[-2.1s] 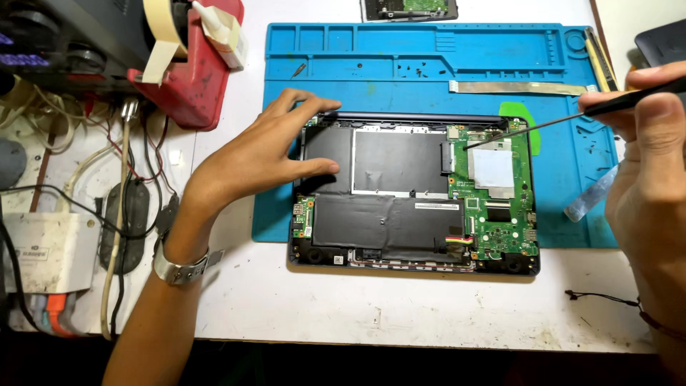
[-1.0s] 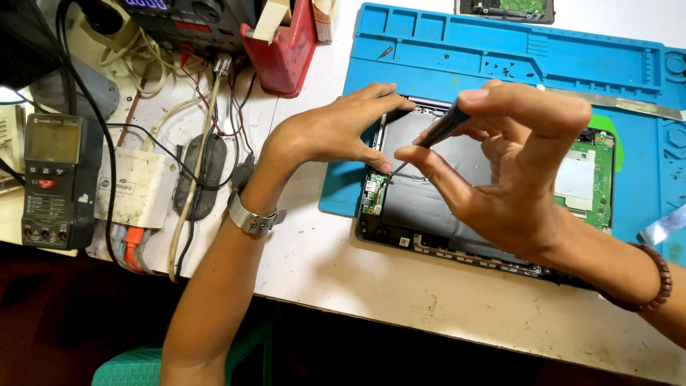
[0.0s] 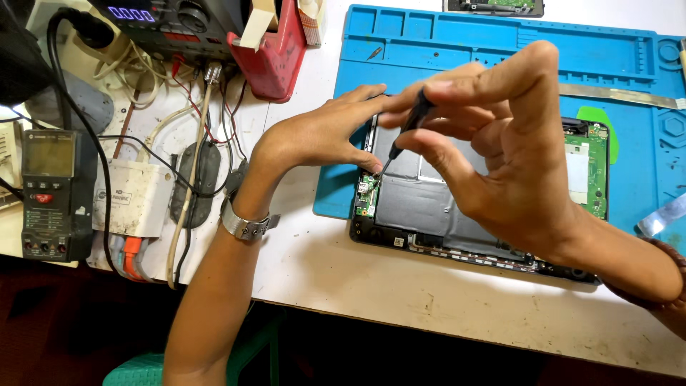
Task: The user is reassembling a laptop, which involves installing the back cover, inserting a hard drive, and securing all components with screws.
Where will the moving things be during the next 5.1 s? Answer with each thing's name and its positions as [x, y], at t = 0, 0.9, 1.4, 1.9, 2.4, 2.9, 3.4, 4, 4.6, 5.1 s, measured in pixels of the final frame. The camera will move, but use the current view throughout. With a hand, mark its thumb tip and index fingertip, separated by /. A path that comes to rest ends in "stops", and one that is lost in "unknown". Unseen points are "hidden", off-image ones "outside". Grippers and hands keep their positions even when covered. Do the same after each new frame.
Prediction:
black precision screwdriver: [407, 131] [678, 92] outside outside outside outside outside outside outside outside
tiny black screw: hidden hidden hidden [558, 95] [565, 109] [554, 96] [563, 101] [553, 98] stops
left hand: [382, 175]/[393, 95] [412, 48]/[417, 54] [420, 47]/[429, 58] [555, 94]/[549, 99] [565, 109]/[555, 111] [554, 95]/[542, 102] [564, 99]/[551, 107] [555, 98]/[544, 103] stops
right hand: [402, 148]/[458, 98] outside outside outside outside outside outside outside outside outside

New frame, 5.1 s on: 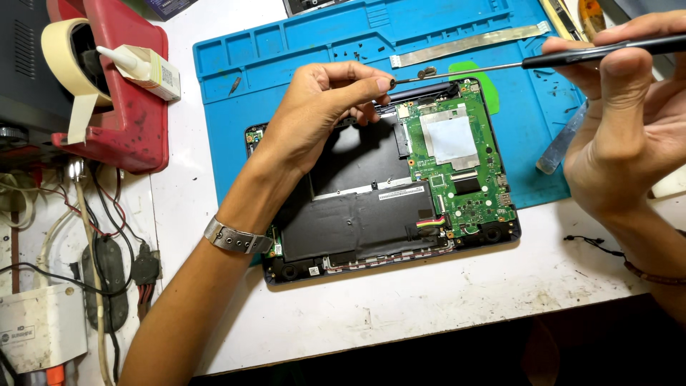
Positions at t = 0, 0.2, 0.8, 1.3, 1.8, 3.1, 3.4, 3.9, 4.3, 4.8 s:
black precision screwdriver: [554, 59] [555, 59] [568, 69] [551, 221] [553, 228] [582, 283] [578, 271] [568, 279] [588, 140] [548, 57]
tiny black screw: [392, 83] [393, 84] [437, 120] [458, 244] [458, 238] [468, 245] [464, 245] [466, 256] hidden hidden
left hand: [392, 84]/[389, 90] [391, 84]/[390, 90] [383, 64]/[389, 65] [367, 55]/[383, 51] [367, 57]/[382, 53] [397, 65]/[411, 61] [410, 60]/[433, 57] [400, 105]/[416, 106] [398, 203]/[388, 196] [344, 162]/[332, 157]
right hand: [626, 47]/[632, 36] [623, 44]/[631, 36] [637, 53]/[624, 36] [550, 222]/[517, 212] [530, 242]/[513, 222] [628, 343]/[620, 277] [641, 314]/[612, 246] [656, 311]/[557, 287] [579, 135]/[544, 138] [538, 66]/[539, 7]

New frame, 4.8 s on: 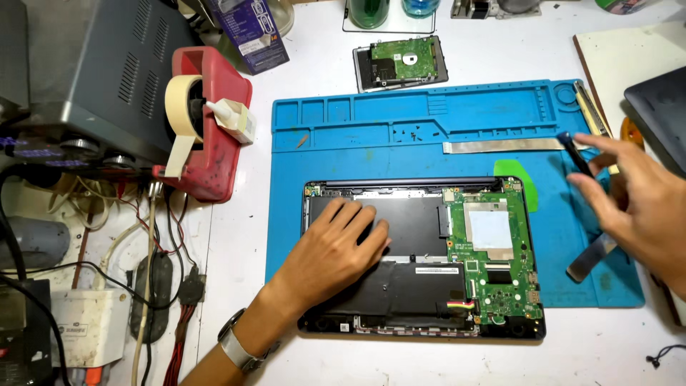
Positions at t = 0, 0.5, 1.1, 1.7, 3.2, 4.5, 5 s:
black precision screwdriver: [587, 175] [561, 182] [565, 194] [567, 199] [611, 196] [568, 119] [568, 119]
dark blue laptop back cover: [660, 113] [660, 113] [660, 113] [660, 113] [660, 113] [660, 113] outside
left hand: [391, 236]/[381, 229] [410, 248]/[398, 222] [437, 293]/[428, 262] [441, 347]/[452, 282] [427, 322]/[432, 260] [426, 324]/[431, 262] [428, 328]/[433, 265]
right hand: [576, 180]/[583, 132] [546, 202]/[541, 155] [549, 200]/[541, 155] [557, 203]/[549, 162] [615, 230]/[621, 240] [614, 150]/[583, 133] outside

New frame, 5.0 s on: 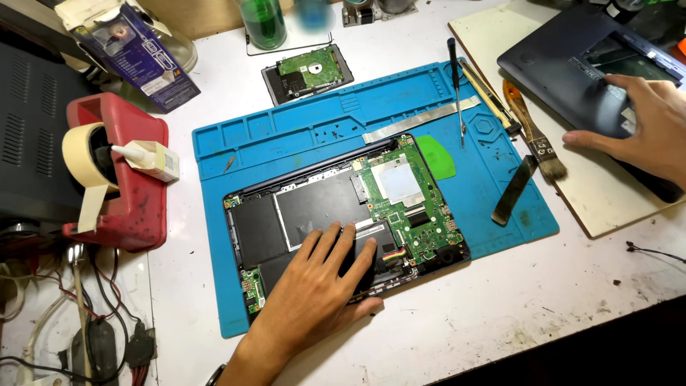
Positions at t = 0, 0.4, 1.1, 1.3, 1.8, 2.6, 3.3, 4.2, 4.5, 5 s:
dark blue laptop back cover: [600, 86] [606, 92] [373, 208] [342, 229] [429, 89] [323, 232] [326, 230] [340, 227] [335, 226] [334, 226]
left hand: [384, 305]/[372, 244] [384, 309]/[369, 243] [194, 191]/[192, 182] [184, 189]/[189, 183] [203, 197]/[211, 190] [208, 201]/[213, 189] [230, 210]/[216, 194] [232, 216]/[224, 205] [260, 218]/[232, 172] [288, 239]/[269, 193]
right hand: [566, 139]/[606, 80] [560, 151]/[591, 90] [409, 284]/[366, 220] [376, 304]/[331, 250] [463, 195]/[447, 105] [365, 299]/[321, 247] [360, 303]/[321, 249] [419, 178]/[423, 165] [414, 182]/[409, 137] [410, 195]/[397, 154]

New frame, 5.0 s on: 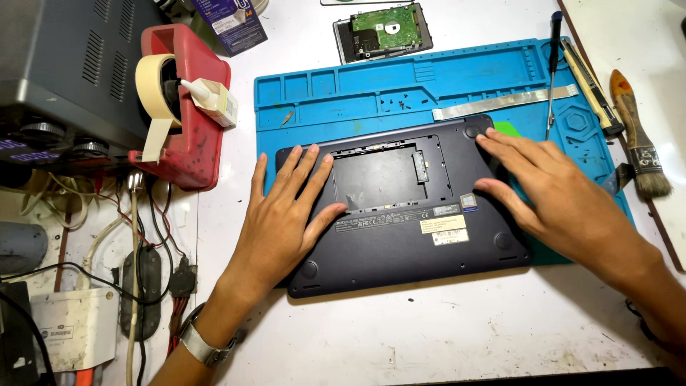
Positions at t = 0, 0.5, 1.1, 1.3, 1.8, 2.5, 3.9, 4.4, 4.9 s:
laptop body: [388, 186] [388, 186] [388, 186] [388, 186] [388, 186] [408, 190] [413, 182] [412, 179] [420, 156]
dark blue laptop back cover: [402, 207] [402, 207] [402, 207] [402, 207] [402, 207] [407, 180] [414, 171] [411, 168] [419, 143]
left hand: [343, 208]/[332, 157] [401, 274]/[385, 234] [406, 288]/[404, 236] [399, 275]/[402, 242] [393, 280]/[412, 252] [435, 223]/[442, 190] [381, 221]/[374, 188] [359, 217]/[366, 191] [321, 187]/[312, 167]
right hand: [485, 186]/[478, 139] [437, 288]/[415, 219] [444, 271]/[414, 225] [433, 287]/[415, 220] [447, 285]/[421, 215] [510, 217]/[532, 189] [448, 205]/[465, 187] [418, 209]/[398, 196] [415, 175]/[407, 159]

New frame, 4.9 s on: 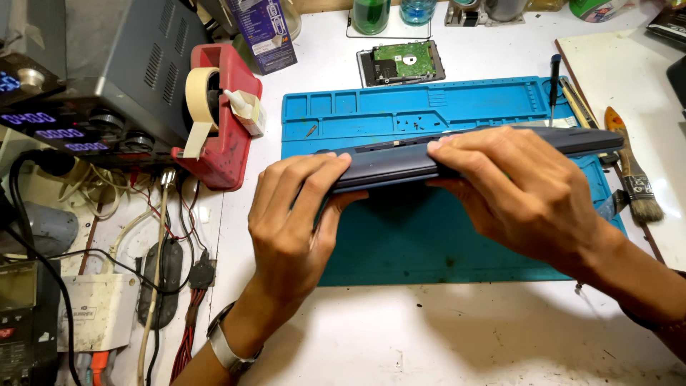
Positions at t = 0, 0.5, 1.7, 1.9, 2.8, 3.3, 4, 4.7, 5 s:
laptop body: [439, 163] [453, 154] [450, 133] [452, 121] [429, 187] [416, 163] [420, 145] [420, 161] [426, 165]
dark blue laptop back cover: [439, 150] [451, 143] [450, 125] [452, 112] [429, 180] [417, 168] [420, 153] [420, 166] [426, 171]
left hand: [353, 182]/[348, 162] [330, 174]/[319, 159] [311, 162]/[308, 144] [321, 164]/[320, 141] [310, 150]/[327, 172] [303, 152]/[306, 124] [293, 145]/[281, 103] [294, 135]/[295, 109] [284, 127]/[285, 126]
right hand: [436, 177]/[431, 161] [367, 174]/[352, 157] [378, 145]/[363, 135] [372, 137]/[370, 117] [504, 205]/[519, 167] [473, 246]/[444, 237] [470, 209]/[419, 216] [309, 127]/[329, 113] [312, 131]/[342, 122]

